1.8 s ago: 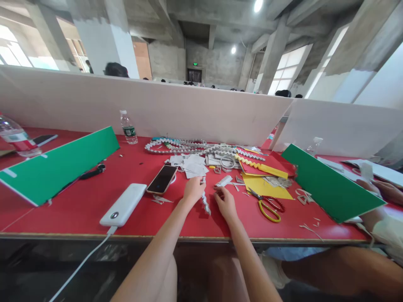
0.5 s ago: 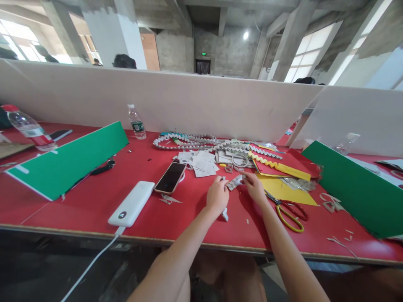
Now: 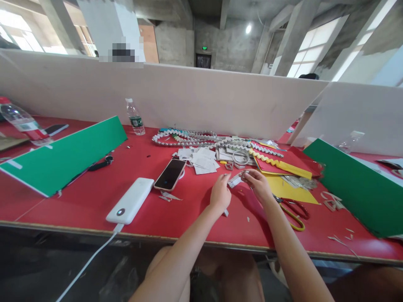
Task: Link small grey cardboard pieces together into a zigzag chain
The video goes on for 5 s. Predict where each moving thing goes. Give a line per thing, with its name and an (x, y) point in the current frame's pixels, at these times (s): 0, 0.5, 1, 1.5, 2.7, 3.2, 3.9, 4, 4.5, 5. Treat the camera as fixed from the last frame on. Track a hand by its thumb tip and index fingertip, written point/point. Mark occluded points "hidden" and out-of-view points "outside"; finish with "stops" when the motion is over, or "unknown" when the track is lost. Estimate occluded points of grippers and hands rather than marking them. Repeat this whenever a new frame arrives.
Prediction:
short grey zigzag cardboard chain: (225, 211) (216, 192) (219, 190) (225, 191) (228, 191) stops
small grey folded cardboard piece: (242, 176) (234, 182) (223, 172) stops
left hand: (225, 189)/(232, 173) (217, 181)/(213, 171) (221, 175)/(224, 171) (226, 174)/(227, 171) (223, 174)/(223, 171) stops
right hand: (245, 175)/(245, 172) (235, 175)/(236, 178) (223, 172)/(222, 170) (230, 169)/(230, 171) (227, 175)/(231, 172) (227, 174)/(229, 170) stops

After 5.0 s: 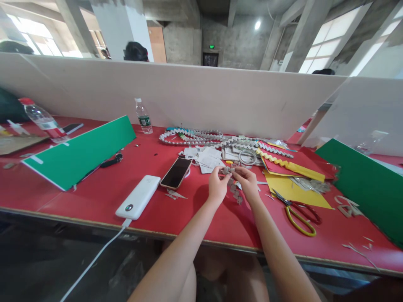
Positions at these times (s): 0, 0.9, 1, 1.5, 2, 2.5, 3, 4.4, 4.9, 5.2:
short grey zigzag cardboard chain: (234, 188) (233, 189) (233, 189) (231, 191) (227, 192) (226, 193) (218, 194) (229, 189) (225, 191) (225, 192)
left hand: (230, 173)/(227, 169) (231, 175)/(228, 168) (231, 175)/(228, 168) (230, 176)/(228, 167) (228, 177)/(228, 167) (229, 177)/(228, 167) (224, 178)/(229, 168) (232, 176)/(231, 164) (228, 174)/(227, 166) (228, 173)/(227, 165)

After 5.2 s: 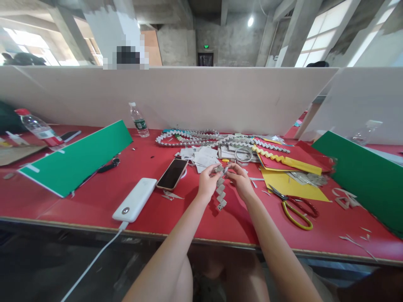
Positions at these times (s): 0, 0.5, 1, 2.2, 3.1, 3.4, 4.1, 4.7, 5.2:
left hand: (222, 172)/(222, 164) (225, 172)/(223, 165) (224, 173)/(223, 166) (221, 172)/(223, 169) (218, 178)/(219, 175) (218, 175)/(220, 173) (219, 173)/(223, 169) (218, 175)/(223, 166) (215, 172)/(219, 163)
right hand: (226, 171)/(227, 169) (227, 168)/(227, 171) (226, 171)/(228, 174) (223, 172)/(226, 175) (221, 174)/(222, 177) (222, 174)/(223, 176) (223, 172)/(223, 174) (222, 173)/(223, 175) (223, 173)/(221, 169)

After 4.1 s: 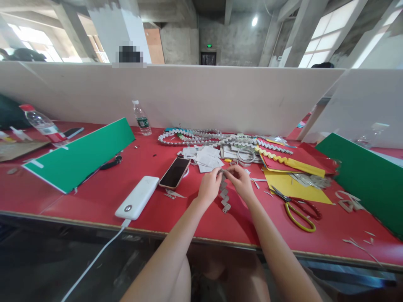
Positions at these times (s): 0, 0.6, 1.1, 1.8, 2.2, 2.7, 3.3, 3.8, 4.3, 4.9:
short grey zigzag cardboard chain: (224, 192) (222, 192) (218, 189) (220, 190) (219, 185) (218, 186) (221, 183) (227, 188) (230, 193) (220, 187)
left hand: (222, 173)/(225, 169) (221, 175)/(226, 166) (218, 171)/(222, 162) (222, 174)/(230, 164) (218, 170)/(221, 160) (218, 172)/(223, 163) (226, 170)/(225, 163) (228, 170)/(229, 166) (228, 176)/(226, 173) (220, 169)/(218, 167)
right hand: (226, 172)/(226, 174) (225, 172)/(226, 175) (226, 173)/(224, 168) (227, 173)/(229, 171) (228, 172)/(226, 167) (225, 173)/(224, 169) (230, 169)/(235, 171) (231, 170)/(236, 172) (228, 173)/(232, 175) (227, 173)/(230, 170)

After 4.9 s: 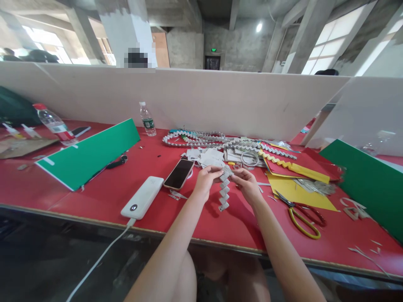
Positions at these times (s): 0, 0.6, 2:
right hand: (232, 176)/(235, 173) (229, 178)/(231, 174) (228, 178)/(227, 173)

